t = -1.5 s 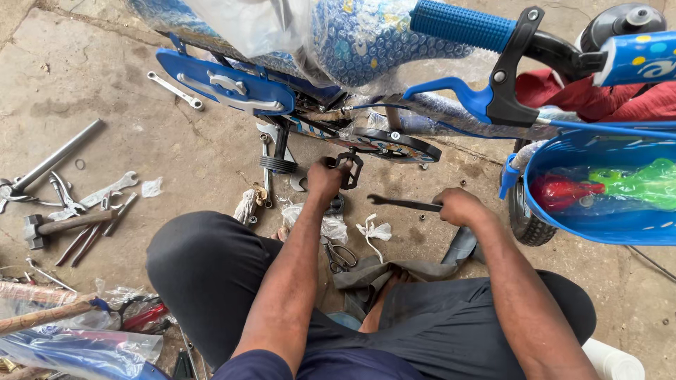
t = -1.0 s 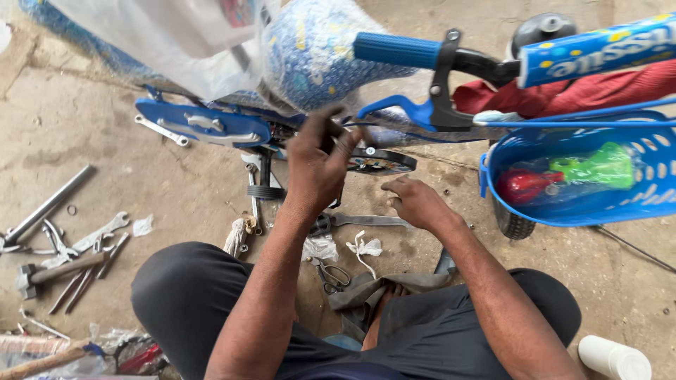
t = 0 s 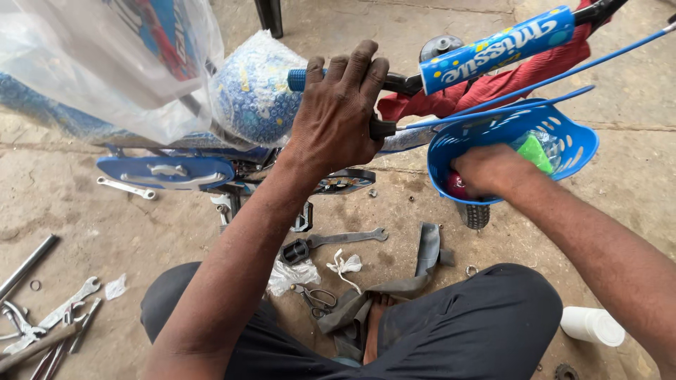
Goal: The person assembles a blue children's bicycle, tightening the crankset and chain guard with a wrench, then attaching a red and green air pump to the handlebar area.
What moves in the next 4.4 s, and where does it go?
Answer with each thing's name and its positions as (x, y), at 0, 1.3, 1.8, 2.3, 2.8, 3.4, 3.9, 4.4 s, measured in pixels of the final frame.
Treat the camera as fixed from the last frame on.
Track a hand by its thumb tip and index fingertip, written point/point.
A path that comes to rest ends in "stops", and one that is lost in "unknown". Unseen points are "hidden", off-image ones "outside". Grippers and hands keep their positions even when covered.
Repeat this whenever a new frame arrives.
green horn with red bulb: (502, 169) (400, 185) (424, 204) (386, 175) (354, 200) (359, 205) (343, 183) (330, 174)
small clear plastic bag: (533, 153) (394, 186) (428, 203) (388, 176) (354, 197) (359, 200) (347, 179) (343, 174)
blue children's bicycle: (296, 148) (347, 143) (336, 138) stops
left hand: (380, 128)/(378, 60) (602, 192)/(581, 103) (498, 144)/(492, 83) (370, 196)/(363, 177) (355, 192)/(356, 199) (346, 171)/(339, 162) (303, 154)/(308, 149) (313, 151)/(293, 148)
right hand: (472, 186)/(462, 172) (440, 165)/(430, 140) (453, 162)/(442, 138) (408, 157)/(392, 145) (385, 158)/(368, 136) (373, 170)/(360, 169) (396, 190)/(391, 192) (430, 167)/(434, 174)

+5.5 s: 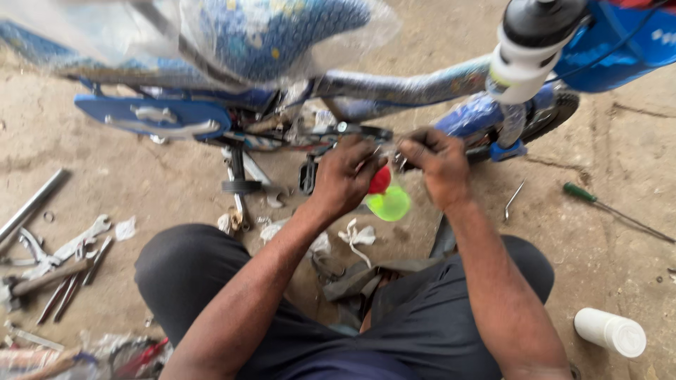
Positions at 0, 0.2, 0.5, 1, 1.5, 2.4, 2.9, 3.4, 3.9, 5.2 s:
green horn with red bulb: (386, 193) (370, 183) (349, 189) stops
small clear plastic bag: (389, 169) (370, 153) (370, 137) (325, 100) (303, 117) (293, 212) stops
red screwdriver: (146, 356) (146, 356) (146, 356) (146, 356) (146, 356) (136, 368) (126, 204) (270, 152) (361, 140) (386, 204)
left hand: (381, 162)/(376, 154) (368, 148)/(368, 146) (366, 152)/(354, 137) (362, 127)/(339, 97) (189, 149)/(179, 130) (197, 308)/(203, 303) (153, 139)/(171, 138) (276, 126)/(294, 123) (293, 148)/(299, 127) (324, 175)/(322, 149)
right hand: (402, 144)/(398, 143) (381, 174)/(376, 150) (375, 184)/(378, 179) (369, 152)/(366, 143) (311, 123)/(325, 133) (333, 160)/(334, 140) (307, 167)/(305, 132) (314, 190)/(307, 177) (383, 164)/(380, 129) (389, 220)/(379, 204)

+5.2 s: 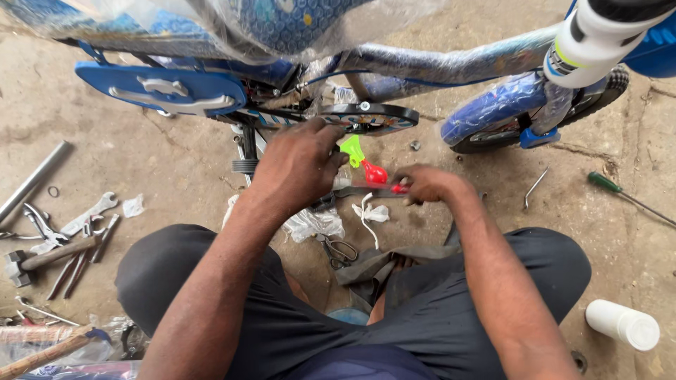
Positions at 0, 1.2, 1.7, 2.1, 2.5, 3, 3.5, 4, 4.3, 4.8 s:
green horn with red bulb: (363, 164) (397, 155) (289, 120) (281, 120) (283, 120) (284, 120) (289, 122) (298, 129) (324, 147) (340, 152)
red screwdriver: (405, 189) (468, 187) (447, 197) (406, 127) (373, 141) (394, 153) (407, 171) (400, 190) (401, 196) (436, 198)
small green clamp piece: hidden hidden (306, 104) (307, 108) (307, 104) (307, 103) (316, 116) (323, 126) (348, 144) (364, 147)
left hand: (345, 159)/(344, 130) (345, 134)/(327, 113) (296, 81)/(297, 76) (308, 95)/(295, 76) (298, 97)/(296, 72) (299, 93)/(297, 75) (316, 109)/(311, 91) (325, 121)/(319, 102) (350, 139)/(347, 123) (365, 140)/(358, 128)
right hand: (402, 204)/(392, 187) (418, 203)/(395, 162) (389, 178)/(389, 127) (418, 182)/(416, 145) (438, 191)/(442, 157) (450, 192)/(454, 161) (448, 192)/(439, 169) (427, 200)/(420, 160) (407, 190)/(406, 174) (410, 180)/(411, 165)

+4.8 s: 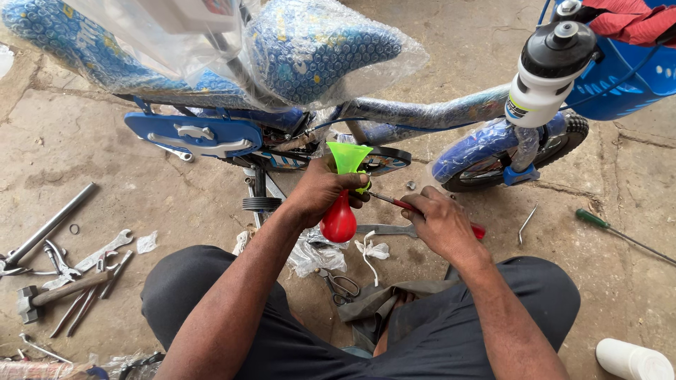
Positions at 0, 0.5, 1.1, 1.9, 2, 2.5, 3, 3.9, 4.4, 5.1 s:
green horn with red bulb: (343, 190) (352, 200) (361, 203) (361, 204) (359, 210) (357, 208) (350, 190) (365, 197) (357, 190) (353, 188)
red screwdriver: (423, 212) (400, 243) stops
small green clamp piece: (364, 185) (373, 194) (384, 197) (384, 193) (388, 197) (386, 194) (415, 186) (388, 185) (378, 177) (379, 188)
left hand: (365, 177)/(359, 168) (376, 188)/(371, 178) (378, 187)/(380, 184) (376, 192)/(380, 184) (376, 199)/(381, 192) (379, 200)/(378, 186) (365, 183)/(358, 162) (384, 193)/(376, 171) (374, 185)/(368, 170) (374, 186)/(370, 174)
right hand: (407, 215)/(408, 202) (393, 213)/(393, 204) (393, 204)/(390, 204) (391, 196)/(389, 187) (396, 194)/(396, 184) (380, 207)/(383, 195) (414, 196)/(410, 186) (403, 188)/(396, 184) (387, 182)/(384, 178) (378, 200)/(377, 181)

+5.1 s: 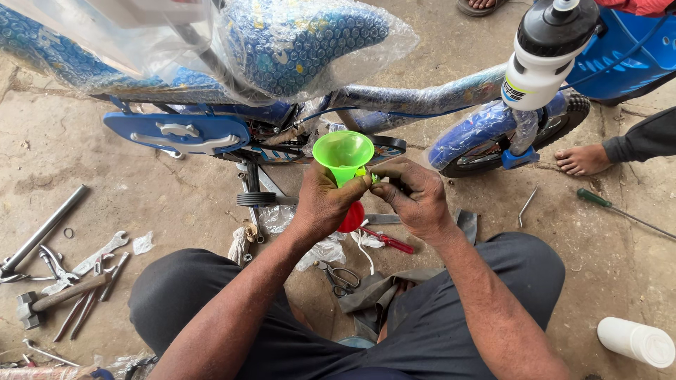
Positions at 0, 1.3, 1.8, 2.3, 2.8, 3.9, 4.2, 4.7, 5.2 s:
green horn with red bulb: (346, 179) (344, 180) (340, 182) (338, 185) (341, 179) (341, 176) (340, 197) (340, 195) (335, 183)
left hand: (367, 177)/(363, 165) (367, 185)/(363, 170) (367, 188)/(357, 175) (362, 178)/(359, 165) (364, 183)/(359, 166) (367, 180)/(359, 163) (363, 191)/(361, 178) (361, 192)/(363, 183) (360, 181)/(356, 173)
right hand: (372, 191)/(370, 172) (378, 187)/(373, 177) (378, 191)/(371, 181) (374, 193)/(374, 176) (376, 188)/(375, 172) (369, 189)/(370, 172) (378, 183)/(373, 168) (374, 188)/(370, 177) (387, 188)/(381, 173)

